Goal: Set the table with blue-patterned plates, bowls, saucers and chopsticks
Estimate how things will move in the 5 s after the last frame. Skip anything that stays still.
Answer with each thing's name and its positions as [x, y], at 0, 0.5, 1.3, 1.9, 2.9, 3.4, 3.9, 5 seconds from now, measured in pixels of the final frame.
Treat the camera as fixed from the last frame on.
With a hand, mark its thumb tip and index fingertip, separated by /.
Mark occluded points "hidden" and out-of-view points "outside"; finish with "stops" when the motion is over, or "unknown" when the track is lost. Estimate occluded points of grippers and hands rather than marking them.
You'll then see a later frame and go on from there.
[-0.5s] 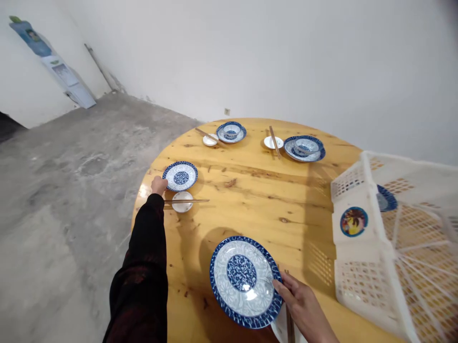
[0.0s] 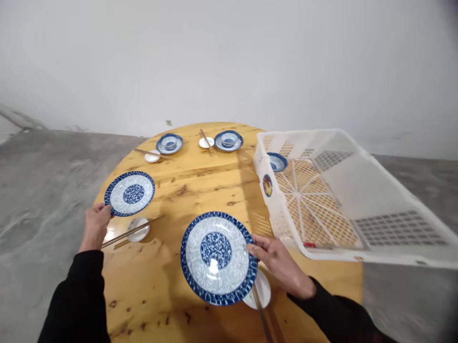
blue-patterned plate: [278, 238] [370, 186] [304, 211] [322, 212] hidden hidden hidden hidden
blue-patterned plate: [130, 193] [217, 172] [289, 202] [320, 193] [308, 208] [300, 210] stops
small white saucer: [258, 291] [258, 291] [258, 291] [258, 291] [258, 291] [258, 291] [257, 290] [258, 270]
pair of wooden chopsticks: [262, 313] [262, 313] [262, 313] [262, 313] [262, 313] [262, 313] [262, 313] [358, 300]
left hand: [116, 204]/[113, 208] [191, 185]/[189, 188] [268, 214]/[260, 218] [296, 199]/[291, 204] [253, 240]/[248, 233] [252, 310]/[246, 312] [252, 310]/[249, 312] [250, 277]/[248, 287]

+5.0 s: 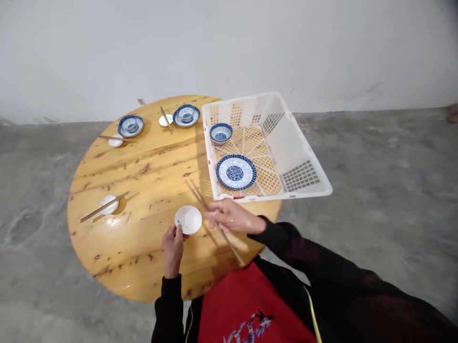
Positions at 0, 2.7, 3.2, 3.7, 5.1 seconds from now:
small white saucer: [188, 219] hidden [248, 139] stops
pair of wooden chopsticks: [215, 221] [269, 172] [269, 172] [268, 169] [268, 168]
right hand: [203, 215]/[213, 221] [264, 163]/[265, 163] [264, 166]/[265, 164] [266, 165]/[266, 165] [263, 157]/[264, 155]

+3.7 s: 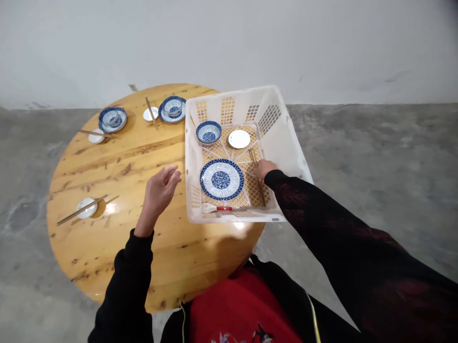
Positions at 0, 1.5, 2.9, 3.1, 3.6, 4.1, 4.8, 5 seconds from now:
pair of wooden chopsticks: [258, 176] [258, 175] hidden hidden hidden hidden [241, 167] [241, 167]
small white saucer: [87, 208] [87, 208] [87, 208] [87, 208] [91, 212] [97, 212] [189, 190] [224, 156]
pair of wooden chopsticks: [82, 210] [82, 210] [82, 210] [82, 210] [86, 213] [85, 210] [156, 186] [160, 182]
left hand: [178, 173]/[180, 169] [165, 221]/[166, 217] [128, 240]/[132, 238] [107, 237]/[111, 234] [88, 214]/[86, 204] [88, 217]/[92, 213] [159, 200]/[163, 203] [164, 197]/[173, 194]
right hand: [255, 172]/[256, 171] [253, 162]/[255, 160] unknown

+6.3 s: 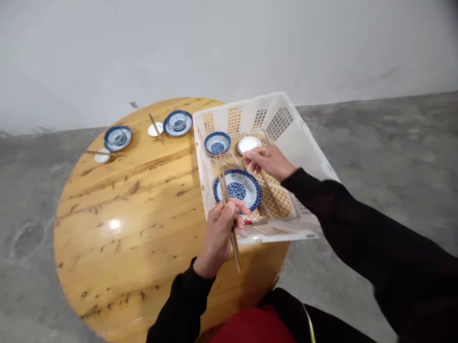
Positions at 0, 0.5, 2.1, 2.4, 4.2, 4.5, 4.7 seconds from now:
pair of wooden chopsticks: [230, 219] [255, 219] [258, 185] [258, 185] [278, 184] hidden hidden
left hand: [236, 200]/[242, 206] [258, 195]/[271, 213] [196, 240]/[200, 236] [194, 242]/[198, 237] [192, 261]/[197, 254] [183, 288]/[188, 278] [179, 330]/[189, 318]
right hand: [243, 152]/[243, 162] [245, 192]/[240, 204] [255, 179]/[266, 172] [259, 188]/[267, 179] [282, 199]/[282, 197] unknown

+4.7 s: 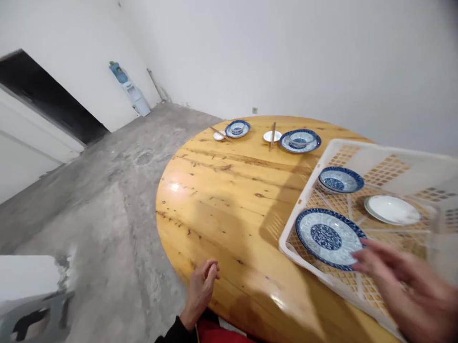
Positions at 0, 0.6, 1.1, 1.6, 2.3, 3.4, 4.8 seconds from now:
left hand: [216, 263]/[221, 266] [155, 280]/[163, 283] [131, 220]/[138, 221] [117, 197]/[119, 202] [163, 136]/[167, 139] [222, 103]/[223, 107] [255, 112]/[253, 115]

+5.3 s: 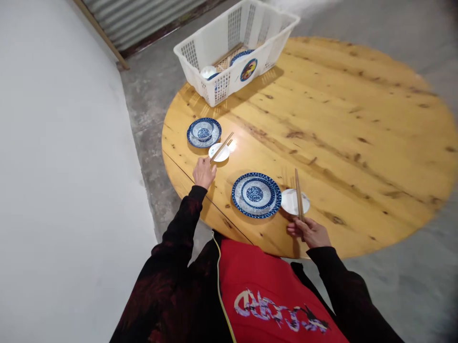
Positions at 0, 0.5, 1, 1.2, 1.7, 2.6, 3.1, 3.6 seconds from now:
pair of wooden chopsticks: [299, 202] [290, 182] [283, 173] [272, 168] [310, 177] [271, 186] [276, 186] [295, 196]
pair of wooden chopsticks: [220, 150] [252, 164] [274, 175] [263, 169] [302, 177] [266, 184] [269, 184] [287, 191]
blue-patterned bowl: [204, 131] [204, 131] [204, 131] [204, 131] [204, 131] [204, 131] [205, 129] [251, 172]
left hand: [214, 168]/[210, 163] [246, 182]/[247, 187] [276, 194]/[277, 197] [269, 189]/[271, 195] [277, 211]/[278, 215] [199, 150]/[200, 152] [199, 130]/[200, 133] [236, 170]/[235, 174]
right hand: [290, 220]/[293, 221] [283, 204]/[281, 206] [267, 199]/[267, 186] [264, 197]/[261, 184] [283, 182]/[281, 188] [267, 197]/[272, 204] [265, 194]/[268, 203] [279, 188]/[274, 195]

